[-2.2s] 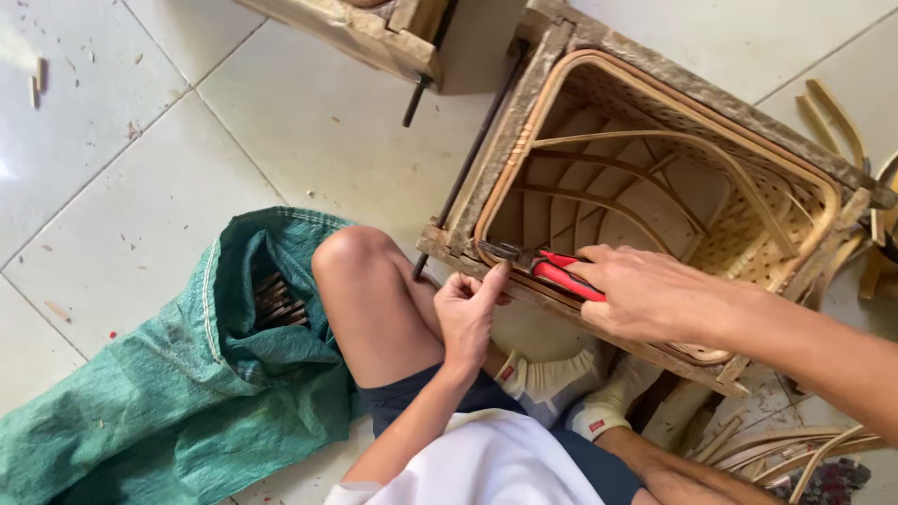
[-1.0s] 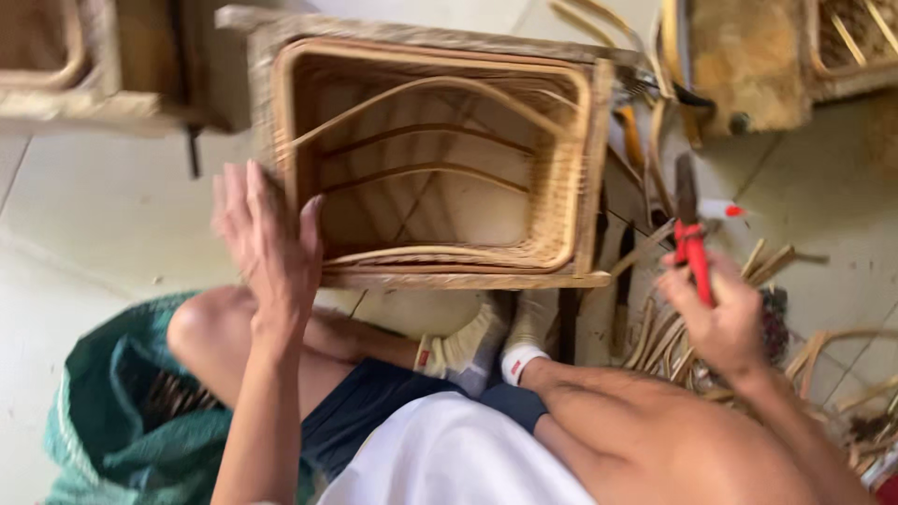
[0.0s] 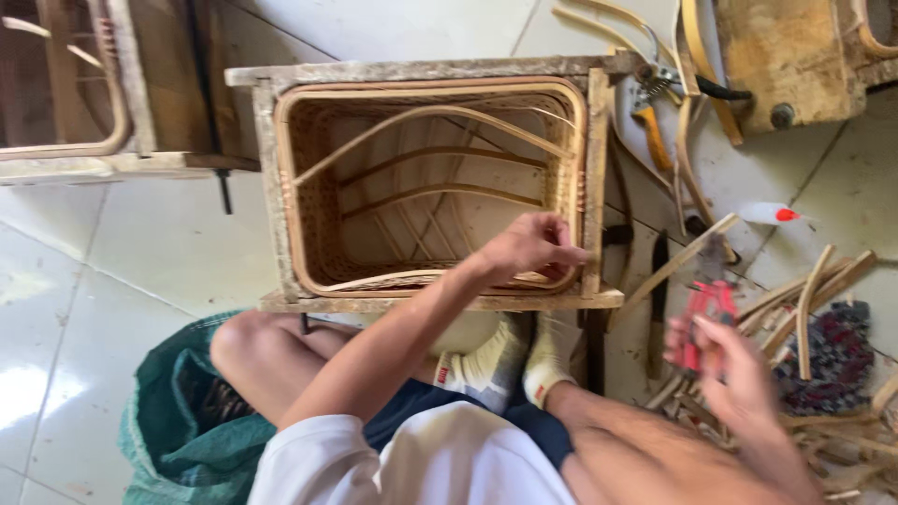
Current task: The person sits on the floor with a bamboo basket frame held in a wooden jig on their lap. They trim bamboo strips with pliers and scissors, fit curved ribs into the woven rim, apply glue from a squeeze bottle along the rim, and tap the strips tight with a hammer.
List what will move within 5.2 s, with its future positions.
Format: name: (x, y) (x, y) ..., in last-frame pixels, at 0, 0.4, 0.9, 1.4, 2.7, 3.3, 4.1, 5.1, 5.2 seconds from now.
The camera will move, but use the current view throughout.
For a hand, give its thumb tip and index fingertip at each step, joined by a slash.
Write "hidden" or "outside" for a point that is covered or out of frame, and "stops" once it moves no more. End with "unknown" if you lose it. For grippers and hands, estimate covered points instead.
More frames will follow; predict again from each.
woven bamboo basket in wooden jig: (432, 187) (448, 194) (412, 192) (412, 190) (422, 183) (426, 181) (418, 176) (461, 165) (462, 159)
red-handled pliers: (710, 297) (544, 339) (526, 337) (534, 315) (610, 261) (733, 277) (705, 343) (713, 340) (713, 340)
long bamboo strip: hidden hidden hidden hidden hidden hidden hidden (786, 263) (819, 218)
left hand: (588, 257)/(564, 250) (613, 252)/(584, 244) (605, 257)/(578, 256) (602, 261)/(573, 258) (548, 292)/(551, 288) (468, 316)/(465, 255) (471, 315)/(468, 250) (324, 214)/(290, 199) (327, 203)/(297, 189)
right hand: (713, 324)/(703, 336) (775, 390)/(755, 351) (526, 379)/(515, 317) (547, 333)/(525, 290) (674, 251)/(659, 214) (710, 310)/(734, 303) (690, 352)/(712, 341) (856, 186)/(845, 177) (854, 143)/(839, 134)

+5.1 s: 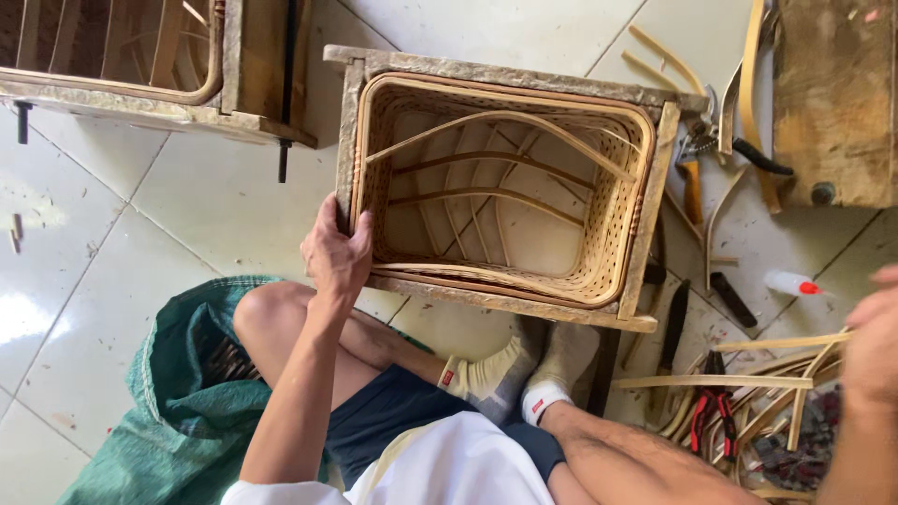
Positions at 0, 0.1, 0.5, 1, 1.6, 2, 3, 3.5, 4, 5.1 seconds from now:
woven bamboo basket in wooden jig: (502, 189) (505, 184) (498, 186) (504, 192) (518, 172) (520, 176) (483, 203) (488, 201) (487, 199) (480, 198)
long bamboo strip: (800, 341) (838, 304) (485, 76) (480, 158) (478, 168) (490, 179) (502, 177) (492, 176) (500, 178) (493, 173)
left hand: (365, 211)/(336, 191) (371, 201)/(344, 183) (367, 203)/(333, 176) (366, 211)/(330, 185) (364, 205)/(344, 164) (364, 210)/(367, 170) (382, 233)/(339, 194) (474, 336)/(485, 283) (474, 334)/(475, 299) (514, 341)/(531, 294)
right hand: (878, 280)/(868, 270) (882, 240)/(869, 229) (507, 114)/(485, 102) (426, 159)/(401, 141) (426, 174)/(405, 162) (424, 177)/(404, 169) (593, 285)/(667, 245) (608, 280)/(680, 240) (505, 338)/(511, 298) (686, 271)/(685, 257)

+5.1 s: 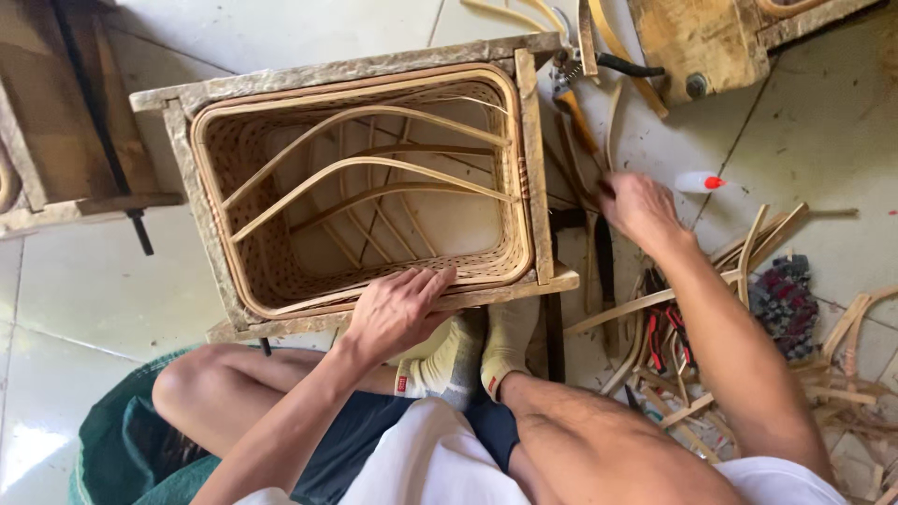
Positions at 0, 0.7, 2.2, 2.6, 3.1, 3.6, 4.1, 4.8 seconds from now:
woven bamboo basket in wooden jig: (365, 189) (375, 191) (380, 201) (374, 206) (382, 198) (389, 194) (398, 194) (399, 203)
long bamboo strip: (368, 160) (372, 160) (383, 182) (386, 184) (386, 181) (382, 172) (383, 167) (387, 183)
thin curved bamboo strip: (578, 175) (597, 203) (506, 192) (499, 214) (507, 187) (514, 180) (514, 231) (519, 168)
curved bamboo strip: (585, 36) (585, 36) (585, 36) (585, 36) (584, 48) (659, 155) (470, 185) (466, 194)
left hand: (449, 319)/(449, 267) (452, 315)/(454, 276) (450, 102)/(418, 60) (439, 104)/(413, 71) (443, 103)/(420, 45) (405, 333)/(403, 271) (419, 328)/(411, 291) (427, 340)/(421, 305)
right hand: (602, 190)/(599, 177) (618, 89)/(616, 71) (464, 121)/(464, 89) (453, 127)/(450, 96) (587, 59)/(578, 44) (636, 59)/(650, 22) (434, 108)/(422, 77) (419, 133)/(412, 104)

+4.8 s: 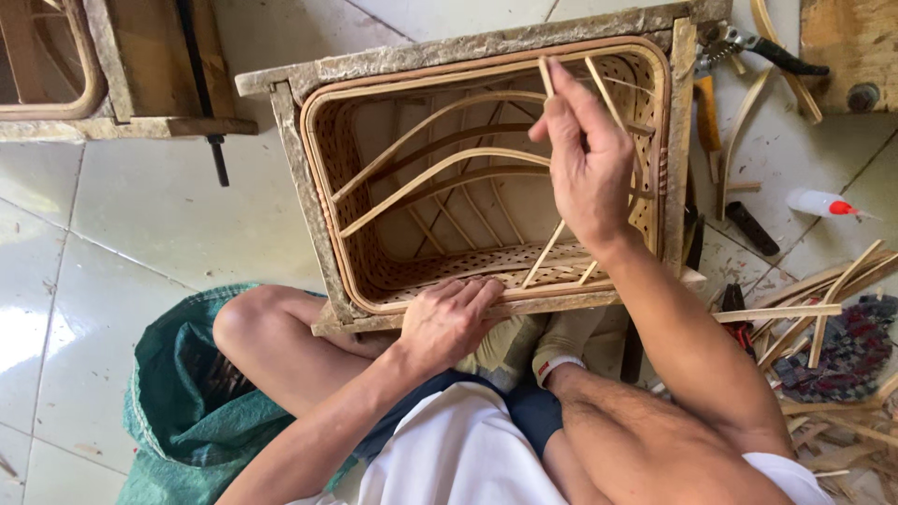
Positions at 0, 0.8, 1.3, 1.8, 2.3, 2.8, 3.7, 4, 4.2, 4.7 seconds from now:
woven bamboo basket in wooden jig: (488, 175) (485, 180) (479, 188) (473, 185) (476, 180) (463, 189) (469, 191) (492, 176) (504, 175) (513, 174)
long bamboo strip: (480, 151) (478, 150) (472, 157) (464, 155) (467, 155) (469, 156) (458, 171) (485, 157) (488, 152) (492, 153)
thin curved bamboo strip: (636, 161) (635, 164) (620, 182) (604, 171) (604, 145) (585, 185) (594, 185) (631, 167) (652, 153) (661, 149)
curved bamboo strip: (575, 182) (561, 183) (543, 200) (526, 198) (534, 197) (513, 188) (521, 191) (552, 176) (562, 250) (562, 266)
curved bamboo strip: outside outside outside outside outside outside (639, 73) (597, 140) (561, 199) (516, 190)
left hand: (493, 324)/(495, 288) (507, 83)/(525, 16) (465, 99)/(526, 50) (458, 107)/(514, 56) (472, 112)/(511, 55) (455, 93)/(415, 49) (425, 332)/(438, 281) (456, 332)/(462, 286) (478, 331)/(478, 293) (489, 329)/(482, 295)
right hand: (553, 108)/(550, 72) (535, 120)/(538, 85) (511, 134)/(515, 100) (496, 128)/(505, 96) (505, 130)/(524, 116) (725, 107)/(737, 114) outside unknown

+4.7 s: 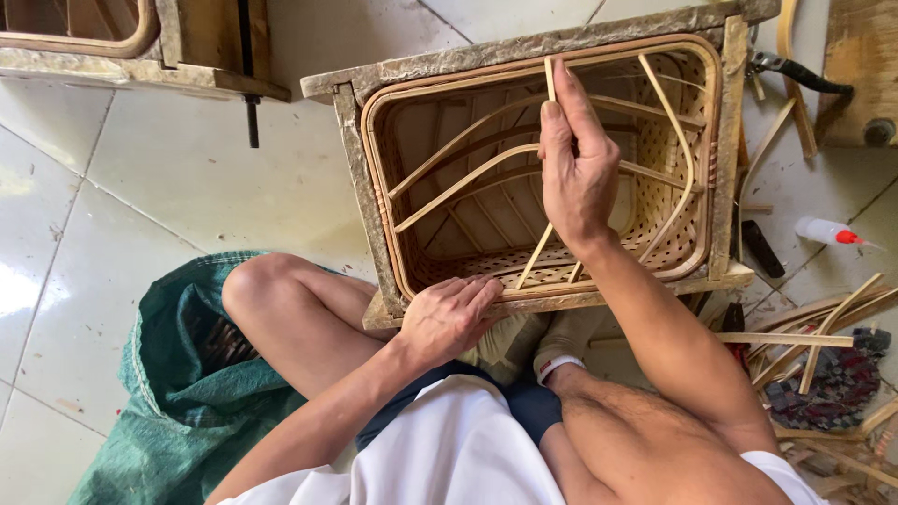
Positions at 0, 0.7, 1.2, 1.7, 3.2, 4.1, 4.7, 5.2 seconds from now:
long bamboo strip: (522, 149) (506, 153) (464, 178) (525, 148) (520, 153) (552, 144) (553, 142) (549, 149)
thin curved bamboo strip: (689, 161) (682, 163) (661, 177) (662, 169) (669, 166) (690, 160) (690, 163) (677, 171)
curved bamboo strip: (579, 267) (600, 159) (572, 135) (583, 170) (587, 173) (613, 157) (611, 156) (596, 165)
curved bamboo strip: (564, 175) (549, 195) (546, 214) (522, 181) (527, 181) (539, 172) (542, 172) (524, 148)
curved bamboo strip: hidden hidden hidden hidden (757, 125) (494, 187) (490, 207) (475, 197)
left hand: (499, 322)/(496, 287) (470, 99)/(517, 58) (455, 111)/(499, 74) (441, 319)/(444, 286) (439, 319)/(444, 282) (417, 95)/(414, 51) (399, 94)/(458, 68) (401, 119)/(440, 73)
right hand: (551, 114)/(561, 69) (512, 119)/(514, 83) (503, 160)/(517, 125) (781, 265)/(775, 258) outside (471, 129)/(480, 86) (451, 135)/(451, 94) (462, 170)/(482, 111)

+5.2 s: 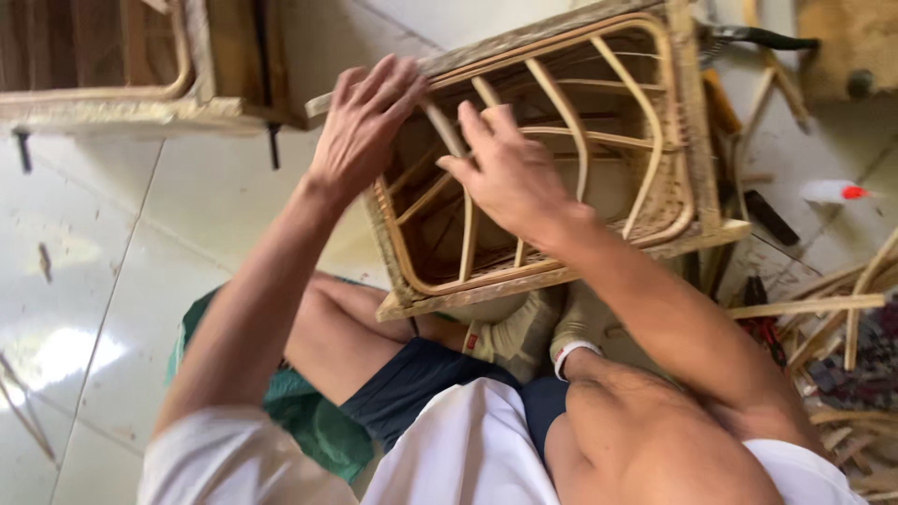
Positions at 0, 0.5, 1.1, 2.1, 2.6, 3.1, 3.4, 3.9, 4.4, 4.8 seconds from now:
woven bamboo basket in wooden jig: (530, 157) (524, 149) (522, 157) (521, 152) (517, 154) (526, 151) (535, 141) (535, 133) (538, 135) (513, 146)
dark hammer: (699, 279) (699, 279) (706, 279) (797, 281) (723, 290) (567, 291) (423, 308) (322, 212) (341, 112) (428, 10)
long bamboo strip: (533, 132) (517, 129) (524, 135) (521, 132) (514, 129) (505, 125) (505, 119) (499, 119) (469, 152) (489, 124)
thin curved bamboo strip: (657, 133) (658, 129) (658, 145) (661, 138) (663, 126) (662, 113) (654, 103) (646, 92) (655, 87) (630, 181)
curved bamboo strip: (579, 140) (582, 144) (583, 157) (585, 149) (584, 143) (589, 131) (586, 119) (581, 100) (587, 97) (580, 151)
curved bamboo strip: (502, 126) (521, 161) (522, 169) (524, 163) (524, 158) (529, 146) (532, 135) (530, 115) (546, 191) (522, 144)
curved bamboo strip: (466, 180) (466, 172) (465, 186) (466, 178) (464, 170) (473, 160) (481, 150) (483, 132) (495, 168) (469, 157)
left hand: (396, 123)/(424, 75) (459, 309)/(474, 274) (439, 312)/(467, 285) (442, 312)/(472, 282) (441, 314)/(472, 279) (415, 262)/(385, 224) (379, 243)/(384, 222) (362, 245)/(380, 225) (384, 241)/(395, 230) (348, 226)/(348, 212)
right hand: (450, 155)/(463, 101) (692, 299)/(707, 281) (677, 314)/(688, 303) (750, 293)/(755, 284) (716, 325)/(729, 295) (626, 314)/(612, 275) (536, 318)/(510, 277) (440, 219)/(426, 184) (421, 121)/(414, 98) (506, 52)/(503, 20)

